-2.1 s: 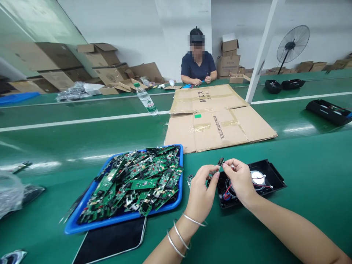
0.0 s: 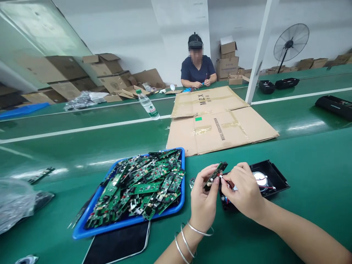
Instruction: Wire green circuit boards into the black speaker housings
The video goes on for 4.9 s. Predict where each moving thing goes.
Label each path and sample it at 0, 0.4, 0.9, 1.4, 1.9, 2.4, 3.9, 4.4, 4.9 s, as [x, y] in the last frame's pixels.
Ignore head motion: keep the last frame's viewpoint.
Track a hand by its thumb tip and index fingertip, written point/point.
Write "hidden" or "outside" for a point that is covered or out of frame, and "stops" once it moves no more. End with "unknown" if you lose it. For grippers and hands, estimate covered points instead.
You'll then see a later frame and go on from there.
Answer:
green circuit board: [216, 175] [219, 173] [221, 175] [223, 178] [216, 206] [256, 226] [240, 174] [243, 176] [250, 182]
left hand: [218, 178]/[217, 170] [214, 181]/[218, 177] [213, 186]/[218, 181] [215, 191]/[222, 187] [225, 212]/[219, 182] [261, 222]/[251, 212] [240, 178]/[244, 174] [243, 182]/[248, 174] [250, 187]/[258, 178]
right hand: [225, 177]/[227, 188] [225, 179]/[227, 189] [227, 185]/[224, 189] [228, 188]/[225, 192] [233, 194]/[230, 190] [268, 187]/[272, 189] [257, 184]/[251, 182] [253, 187]/[254, 192] [252, 189]/[254, 196]

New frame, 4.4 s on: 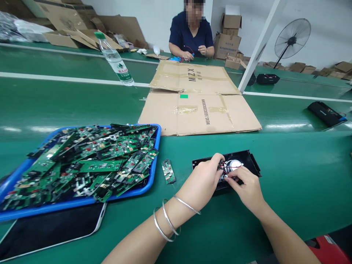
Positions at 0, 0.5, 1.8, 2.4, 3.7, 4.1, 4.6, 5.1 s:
green circuit board: [221, 165] [227, 171] [229, 174] hidden [215, 159] [216, 160] [221, 165] [226, 172]
left hand: [220, 170]/[227, 163] [225, 177]/[235, 168] [224, 179]/[239, 175] [222, 185]/[240, 180] [217, 166]/[221, 159] [218, 166]/[222, 158] [221, 170]/[228, 159] [224, 174]/[234, 173]
right hand: [228, 176]/[229, 181] [227, 178]/[227, 185] [228, 176]/[230, 177] [227, 181]/[225, 180] [237, 172]/[232, 172] [232, 177]/[227, 179] [229, 176]/[223, 177] [228, 176]/[229, 174]

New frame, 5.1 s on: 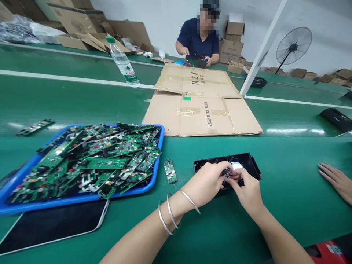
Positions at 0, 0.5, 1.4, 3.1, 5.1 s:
green circuit board: [227, 173] [227, 172] [211, 163] hidden hidden
black speaker housing with wires: [227, 173] [227, 173] [224, 174] [294, 171] hidden
left hand: [225, 175]/[235, 175] [224, 173]/[233, 172] [222, 168]/[215, 165] [199, 162]/[197, 156] unknown
right hand: [229, 178]/[230, 176] [228, 178]/[227, 169] [234, 179]/[237, 161] [222, 171]/[224, 159] [220, 171]/[221, 161]

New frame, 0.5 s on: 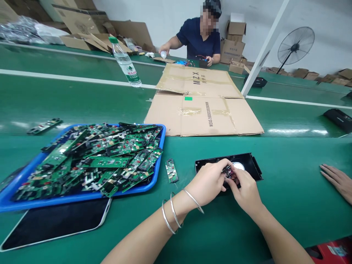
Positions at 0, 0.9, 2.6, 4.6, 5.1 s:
green circuit board: [228, 172] [213, 162] hidden hidden hidden
black speaker housing with wires: [228, 173] [225, 174] [296, 171] hidden hidden
left hand: [225, 173]/[235, 172] [223, 167]/[216, 164] [201, 161]/[198, 155] unknown
right hand: [229, 177]/[228, 169] [236, 179]/[238, 161] [223, 171]/[225, 159] [221, 171]/[222, 160] [232, 170]/[235, 155]

